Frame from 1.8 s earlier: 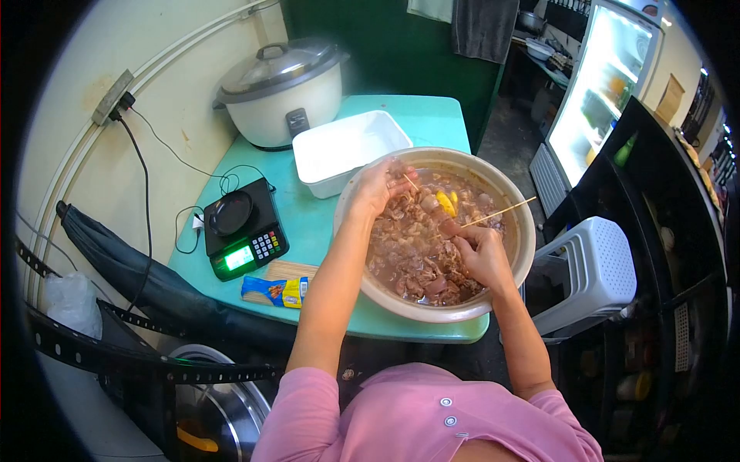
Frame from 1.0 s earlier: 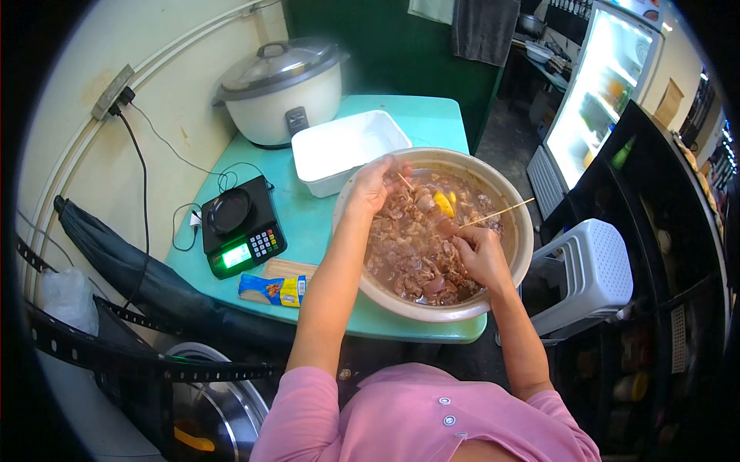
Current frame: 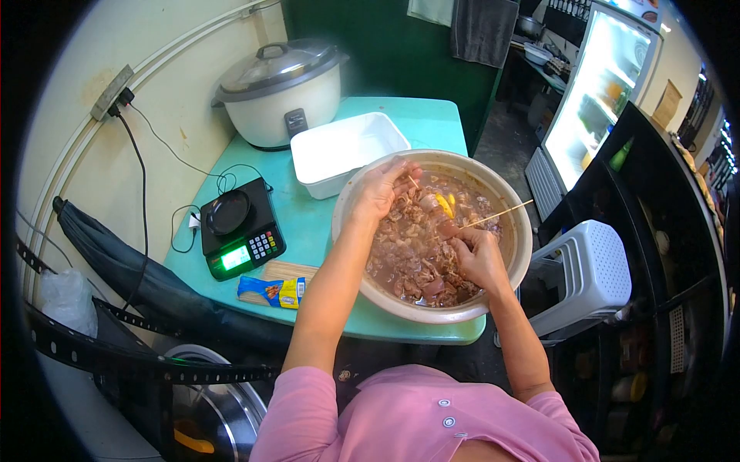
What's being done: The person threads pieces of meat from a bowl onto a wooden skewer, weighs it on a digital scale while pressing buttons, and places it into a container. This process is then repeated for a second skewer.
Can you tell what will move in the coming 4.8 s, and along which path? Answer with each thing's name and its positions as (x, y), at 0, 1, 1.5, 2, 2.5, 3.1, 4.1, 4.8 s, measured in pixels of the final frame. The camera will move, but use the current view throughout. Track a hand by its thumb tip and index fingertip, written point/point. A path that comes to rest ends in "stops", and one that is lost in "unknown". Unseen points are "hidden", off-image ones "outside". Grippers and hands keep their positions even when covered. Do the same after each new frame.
left hand: (404, 157)/(410, 159) (406, 158)/(408, 158) (391, 152)/(402, 155) (397, 154)/(404, 159) (384, 153)/(388, 156) (388, 158)/(391, 160) (400, 159)/(402, 158) (399, 155)/(403, 156)

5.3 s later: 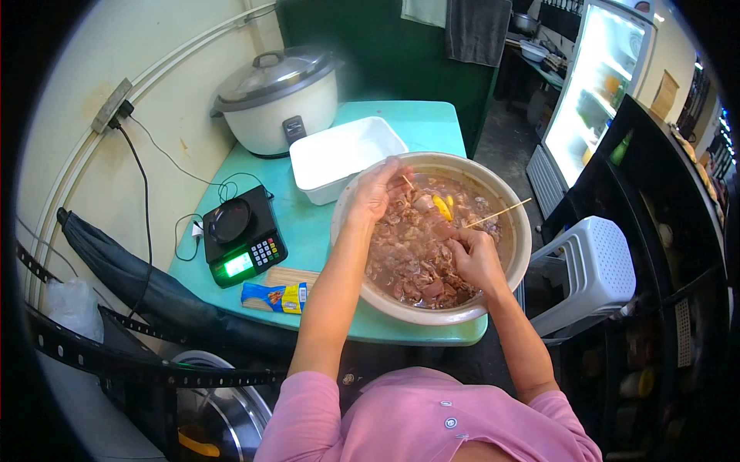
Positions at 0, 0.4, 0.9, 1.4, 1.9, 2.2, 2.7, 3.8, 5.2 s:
wooden skewer with meat: (431, 213) (431, 212) (433, 210) (431, 209) (431, 210) (432, 209) (433, 208) (433, 207) (221, 211)
left hand: (393, 157)/(400, 159) (395, 156)/(402, 159) (405, 163)/(411, 166) (396, 157)/(405, 161) (401, 161)/(411, 162) (404, 163)/(414, 163) (413, 171)/(420, 168) (419, 174)/(424, 169) (416, 247)/(424, 232)
right hand: (452, 238)/(445, 230) (451, 237)/(447, 231) (454, 237)/(450, 230) (453, 237)/(450, 231) (453, 237)/(450, 234) (454, 236)/(450, 231) (454, 235)/(450, 228) (453, 236)/(447, 229) (245, 200)/(243, 198)

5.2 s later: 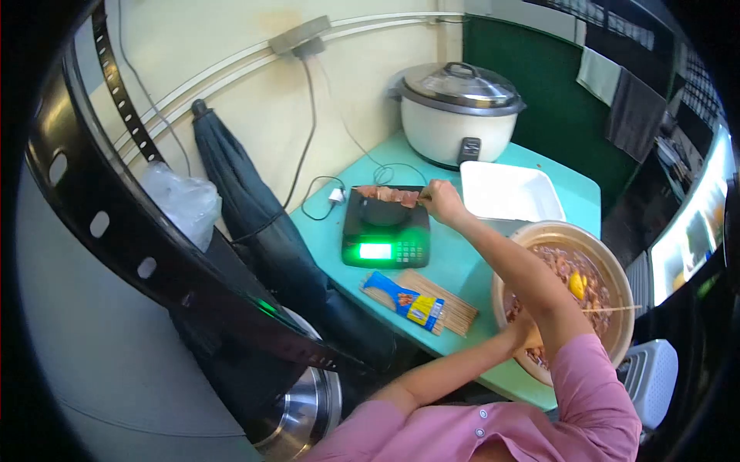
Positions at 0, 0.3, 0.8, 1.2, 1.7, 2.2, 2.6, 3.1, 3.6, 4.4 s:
wooden skewer with meat: (391, 195) (384, 198) (385, 201) (385, 202) (385, 202) (385, 202) (385, 202) (385, 202) (428, 151) (628, 266)
left hand: (560, 313)/(565, 302) (555, 325)/(562, 316) (561, 318)/(562, 306) (563, 309)/(562, 295) (560, 320)/(564, 312) (560, 321)/(562, 313) (561, 313)/(566, 300) (558, 322)/(567, 307) (562, 307)/(566, 289) (555, 257)/(555, 252)
right hand: (421, 197)/(419, 195) (407, 201)/(409, 198) (421, 204)/(422, 200) (461, 209)/(461, 200) (461, 220)/(458, 214) (460, 221)/(458, 218) (434, 208)/(434, 207) (415, 208)/(416, 207) (459, 172)/(461, 181) (613, 303)/(609, 301)

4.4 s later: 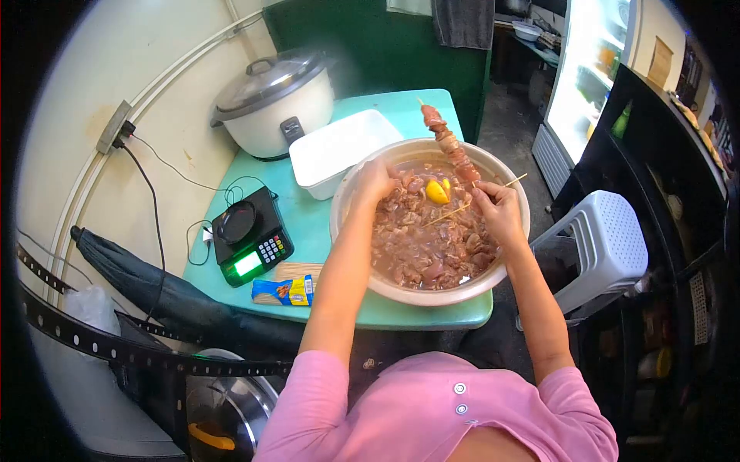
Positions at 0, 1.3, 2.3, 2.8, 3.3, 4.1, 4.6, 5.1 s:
wooden skewer with meat: (450, 146) (459, 148) (455, 155) (452, 156) (453, 155) (450, 160) stops
left hand: (395, 179)/(394, 175) (416, 208)/(416, 209) (394, 219)/(393, 215) (371, 225)/(380, 218) (393, 178)/(402, 175) (384, 235)/(389, 224) (377, 221)/(380, 215) (387, 213)/(384, 209)

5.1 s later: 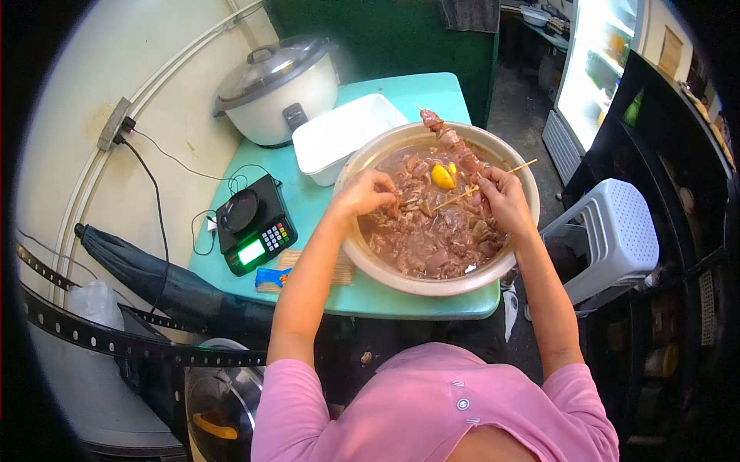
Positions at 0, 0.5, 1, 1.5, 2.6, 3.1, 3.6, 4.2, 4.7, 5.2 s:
wooden skewer with meat: (451, 142) (451, 147) (443, 147) (438, 157) (450, 150) (466, 138) (482, 126) (484, 138) (481, 142) (472, 137)
left hand: (390, 199)/(387, 195) (402, 147)/(409, 139) (398, 152)/(401, 147) (394, 156)/(396, 150) (394, 173)/(387, 162) (462, 108)/(463, 101) (459, 184)/(461, 183) (329, 86)/(332, 76) (289, 62)/(291, 53) (458, 244)/(456, 235)
right hand: (477, 175)/(473, 182) (477, 177)/(472, 183) (472, 181)/(469, 185) (470, 193)/(470, 198) (479, 184)/(476, 192) (498, 170)/(492, 174) (496, 172)/(490, 177) (496, 177)/(492, 184) (494, 178)/(488, 182) (487, 176)/(482, 176)

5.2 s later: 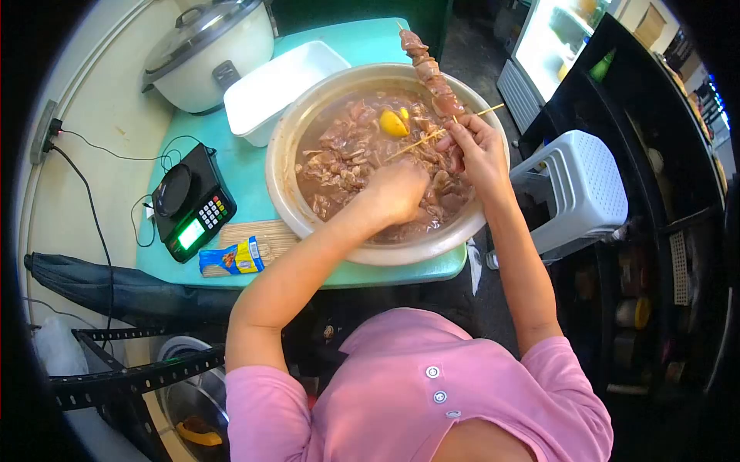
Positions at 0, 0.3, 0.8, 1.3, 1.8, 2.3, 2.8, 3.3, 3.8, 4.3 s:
wooden skewer with meat: (431, 76) (428, 75) (400, 88) (383, 108) (375, 118) stops
piece of raw meat: hidden (398, 162) (358, 131) (330, 106) (325, 105) (318, 100) (317, 96) (320, 94) (327, 91) (332, 92)
left hand: (417, 200)/(413, 190) (402, 151)/(403, 156) (358, 108)/(367, 108) (333, 101)/(335, 93) (318, 95)/(321, 87) (316, 92)/(322, 89) (313, 92)/(319, 87) (316, 89)/(319, 86) (324, 86)/(329, 82) (320, 82)/(329, 81)
right hand: (450, 121)/(443, 121) (451, 121)/(443, 122) (437, 129)/(430, 135) (427, 144)/(421, 147) (423, 149)/(420, 155) (423, 149)/(422, 155) (422, 151)/(423, 158) (419, 153)/(418, 158) (413, 159)/(412, 163) (413, 158)/(412, 163)

